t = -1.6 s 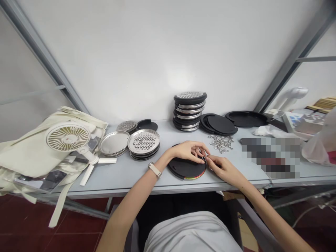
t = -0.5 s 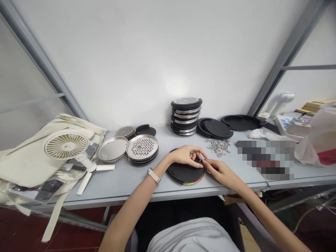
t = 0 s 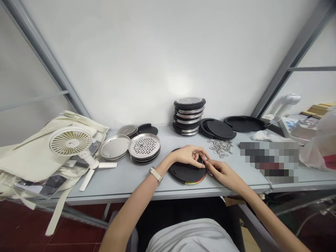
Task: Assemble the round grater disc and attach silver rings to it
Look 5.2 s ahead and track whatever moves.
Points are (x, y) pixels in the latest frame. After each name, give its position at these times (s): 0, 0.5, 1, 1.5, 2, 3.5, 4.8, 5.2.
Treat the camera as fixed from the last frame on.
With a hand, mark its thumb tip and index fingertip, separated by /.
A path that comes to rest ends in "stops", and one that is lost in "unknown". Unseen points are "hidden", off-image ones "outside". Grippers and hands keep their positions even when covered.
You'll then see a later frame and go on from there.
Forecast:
left hand: (204, 168)/(210, 159) (205, 161)/(209, 158) (207, 160)/(210, 159) (207, 169)/(212, 160) stops

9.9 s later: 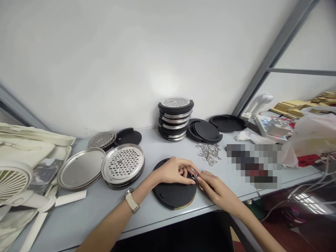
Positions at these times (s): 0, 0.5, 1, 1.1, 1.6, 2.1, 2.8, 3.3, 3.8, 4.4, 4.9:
left hand: (195, 185)/(200, 175) (195, 185)/(199, 174) (195, 185)/(198, 175) (195, 185)/(198, 175) (195, 185)/(199, 175) (195, 184)/(192, 175) (195, 183)/(196, 175) (195, 183)/(192, 177) (197, 189)/(193, 179) (192, 187)/(198, 176) (191, 186)/(200, 176)

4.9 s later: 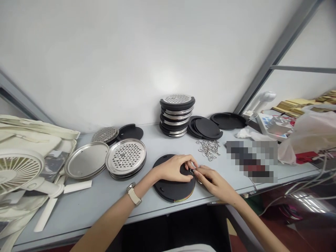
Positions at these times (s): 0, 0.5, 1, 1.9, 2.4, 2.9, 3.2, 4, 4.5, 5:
left hand: (190, 178)/(198, 168) (190, 178)/(199, 167) (190, 178)/(199, 166) (192, 179)/(199, 169) (192, 178)/(200, 169) (192, 173)/(199, 166) (193, 171)/(192, 170) (193, 180)/(194, 173) stops

